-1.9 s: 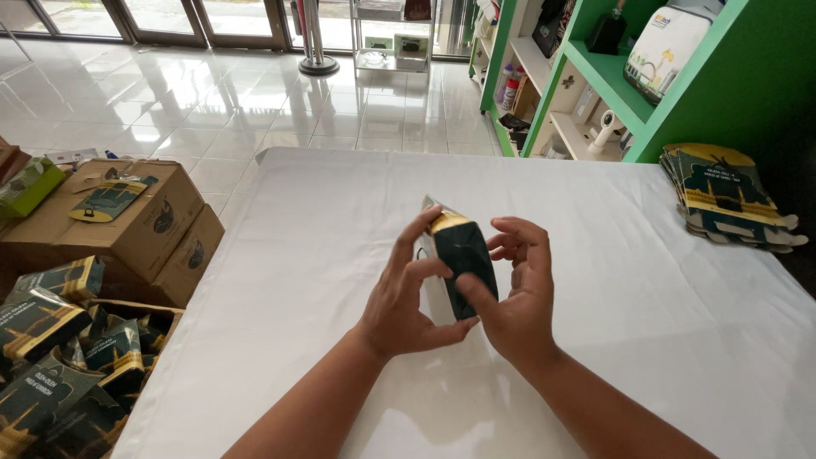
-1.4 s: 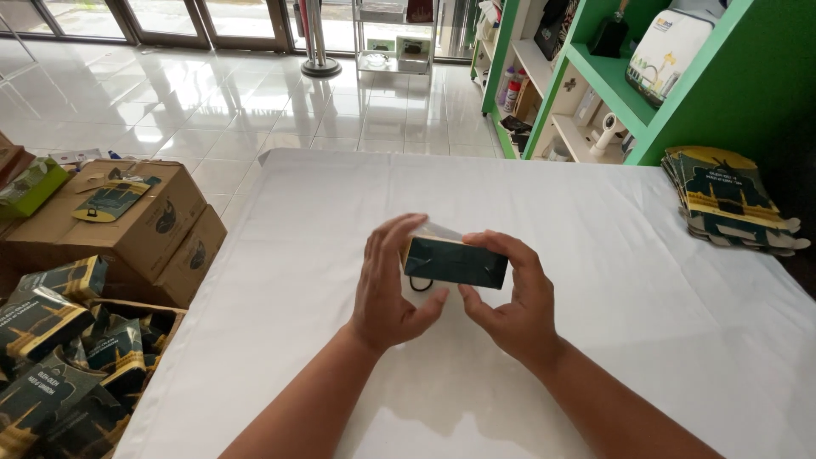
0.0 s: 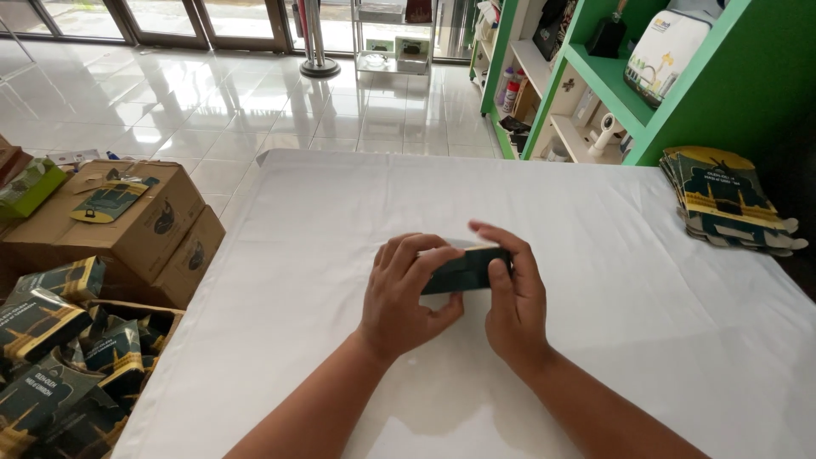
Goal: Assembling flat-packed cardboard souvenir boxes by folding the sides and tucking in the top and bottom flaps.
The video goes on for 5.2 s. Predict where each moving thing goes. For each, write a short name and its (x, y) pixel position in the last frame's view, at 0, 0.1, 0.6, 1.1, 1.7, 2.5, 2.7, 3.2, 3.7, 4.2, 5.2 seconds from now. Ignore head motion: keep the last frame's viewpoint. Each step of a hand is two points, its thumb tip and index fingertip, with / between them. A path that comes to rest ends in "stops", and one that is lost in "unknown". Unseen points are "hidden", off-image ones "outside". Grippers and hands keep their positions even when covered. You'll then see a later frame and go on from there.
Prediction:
green and gold cardboard souvenir box: (462, 270) (452, 253) (471, 212) (466, 256) (457, 259) (453, 258) (450, 260) (454, 261) (449, 260) (450, 265) (456, 259)
left hand: (462, 290)/(458, 247) (450, 266)/(441, 228) (433, 246)/(411, 224) (453, 275)/(421, 218) (473, 301)/(425, 208) (472, 300)/(432, 213) (472, 301)/(432, 215) (474, 305)/(435, 215) (481, 306)/(410, 209) (437, 265)/(437, 240) (437, 256)/(399, 230)
right hand: (500, 258)/(478, 234) (497, 271)/(511, 219) (464, 260)/(437, 263) (493, 261)/(495, 225) (510, 281)/(504, 214) (467, 282)/(462, 285) (473, 273)/(465, 273) (494, 242)/(489, 237) (478, 269)/(478, 245) (483, 265)/(485, 239) (491, 259)/(501, 233)

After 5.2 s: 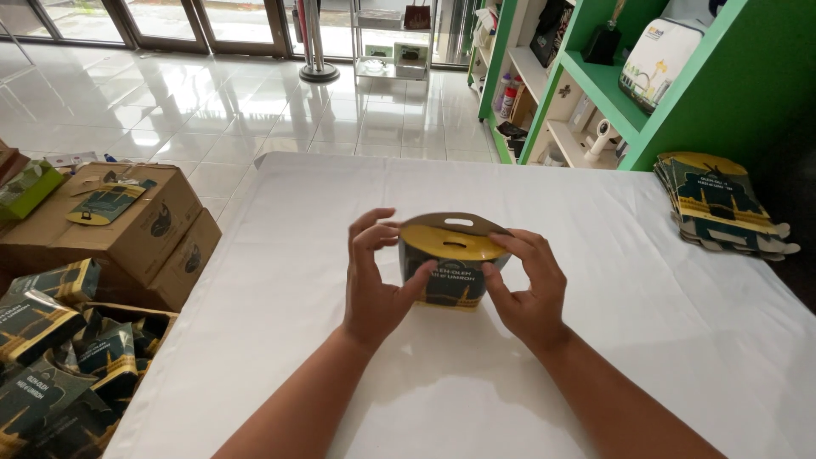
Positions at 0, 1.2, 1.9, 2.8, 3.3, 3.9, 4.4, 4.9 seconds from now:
green and gold cardboard souvenir box: (451, 263) (441, 273) (451, 273) (444, 268) (432, 265) (440, 272) (447, 265) (440, 240)
left hand: (432, 260)/(394, 234) (433, 261)/(430, 249) (439, 261)/(438, 255) (456, 289)/(435, 233) (451, 282)/(441, 245) (456, 294)/(449, 251) (443, 282)/(440, 247) (415, 259)/(397, 228)
right hand: (486, 263)/(496, 237) (457, 280)/(481, 229) (467, 258)/(462, 253) (488, 243)/(453, 244) (452, 271)/(448, 264) (459, 281)/(445, 255) (470, 313)/(478, 283) (455, 266)/(458, 244)

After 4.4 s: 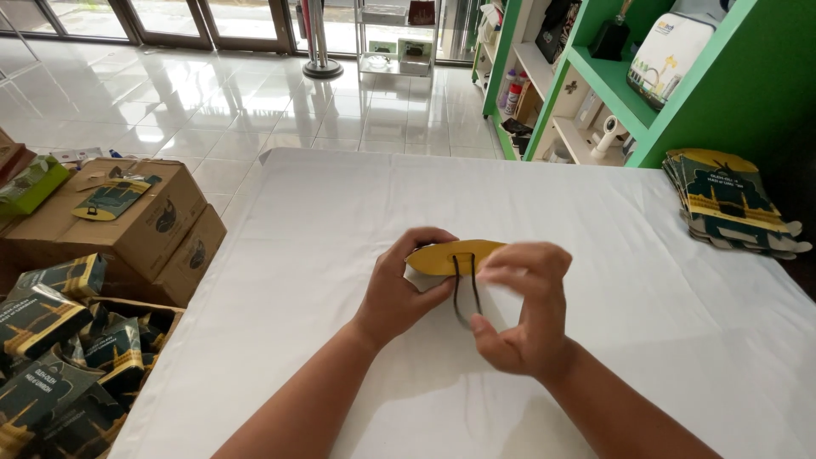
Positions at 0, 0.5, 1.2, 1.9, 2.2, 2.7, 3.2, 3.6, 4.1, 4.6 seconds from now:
green and gold cardboard souvenir box: (454, 261) (446, 237) (447, 232) (461, 247) (464, 242) (379, 170) (2, 247) outside hidden hidden
left hand: (449, 278)/(447, 243) (421, 255)/(402, 225) (473, 299)/(435, 224) (453, 247)/(427, 233) (457, 285)/(422, 230) (375, 218)/(360, 195) (27, 275)/outside outside (417, 283)/(411, 261) (436, 287)/(426, 262)
right hand: (478, 310)/(487, 280) (461, 263)/(464, 241) (463, 275)/(471, 265) (470, 254)/(474, 245) (477, 247)/(478, 243) (496, 234)/(483, 228) unknown

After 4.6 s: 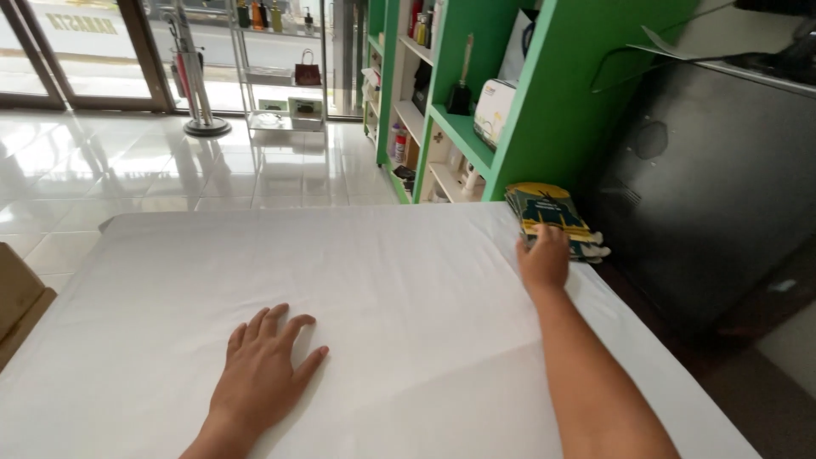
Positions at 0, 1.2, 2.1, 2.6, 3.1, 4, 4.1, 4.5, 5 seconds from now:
green and gold cardboard souvenir box: (551, 214) (548, 173) (255, 390) (264, 368) (270, 362) (258, 404) stops
left hand: (321, 347)/(311, 321) (325, 354)/(309, 320) (275, 355)/(277, 336) (281, 350)/(271, 318) (280, 336)/(278, 321) (338, 391)/(269, 293) (340, 394)/(270, 294) (341, 391)/(272, 293) (340, 384)/(272, 292)
right hand: (518, 236)/(531, 227) (574, 196)/(578, 194) (352, 347)/(341, 295) (357, 330)/(346, 323) (355, 333)/(338, 313) (324, 370)/(322, 300) (325, 370)/(323, 301) (327, 369)/(324, 301) (339, 356)/(343, 304)

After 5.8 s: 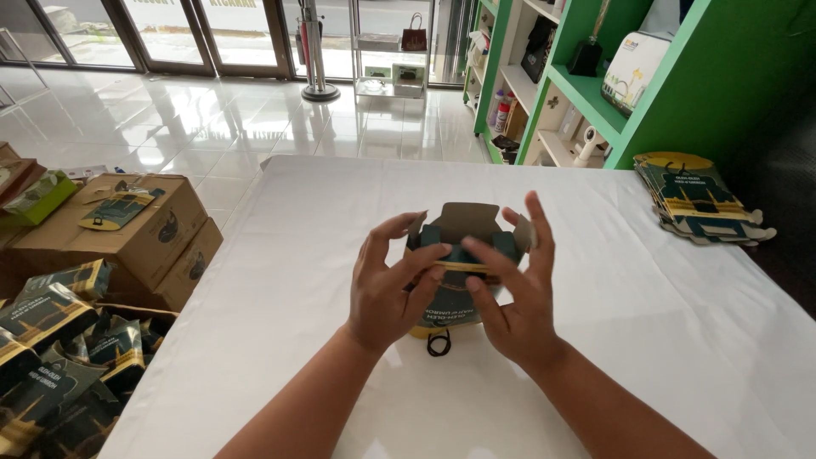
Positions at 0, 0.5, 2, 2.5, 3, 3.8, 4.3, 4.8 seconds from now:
green and gold cardboard souvenir box: (455, 270) (453, 269) (450, 256) (460, 253) (457, 252) (461, 257) (461, 255) (450, 254)
left hand: (438, 267)/(447, 250) (420, 254)/(432, 245) (433, 265)/(430, 214) (450, 279)/(456, 256) (447, 278)/(453, 258) (449, 287)/(453, 273) (447, 286)/(451, 275) (443, 285)/(436, 243)
right hand: (469, 275)/(471, 246) (494, 256)/(485, 244) (460, 291)/(496, 244) (473, 276)/(483, 250) (466, 280)/(471, 255) (468, 280)/(452, 270) (465, 282)/(468, 276) (447, 297)/(474, 266)

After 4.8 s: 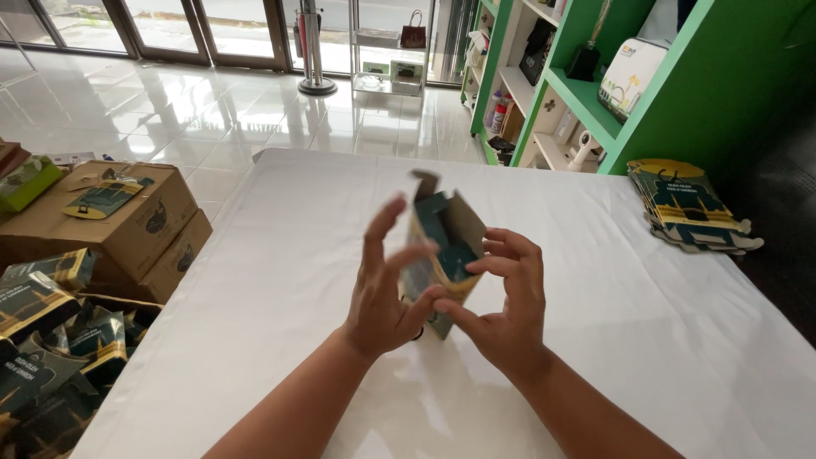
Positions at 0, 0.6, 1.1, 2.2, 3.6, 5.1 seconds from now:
green and gold cardboard souvenir box: (442, 252) (462, 251) (453, 254) (443, 257) (459, 261) (456, 262)
left hand: (435, 284)/(429, 241) (450, 284)/(448, 256) (469, 300)/(468, 271) (454, 291)/(449, 278) (440, 284)/(437, 253) (441, 275)/(443, 249)
right hand: (438, 296)/(466, 266) (481, 260)/(479, 240) (471, 276)/(473, 274) (465, 281)/(456, 266) (457, 268)/(461, 263) (464, 262)/(457, 252)

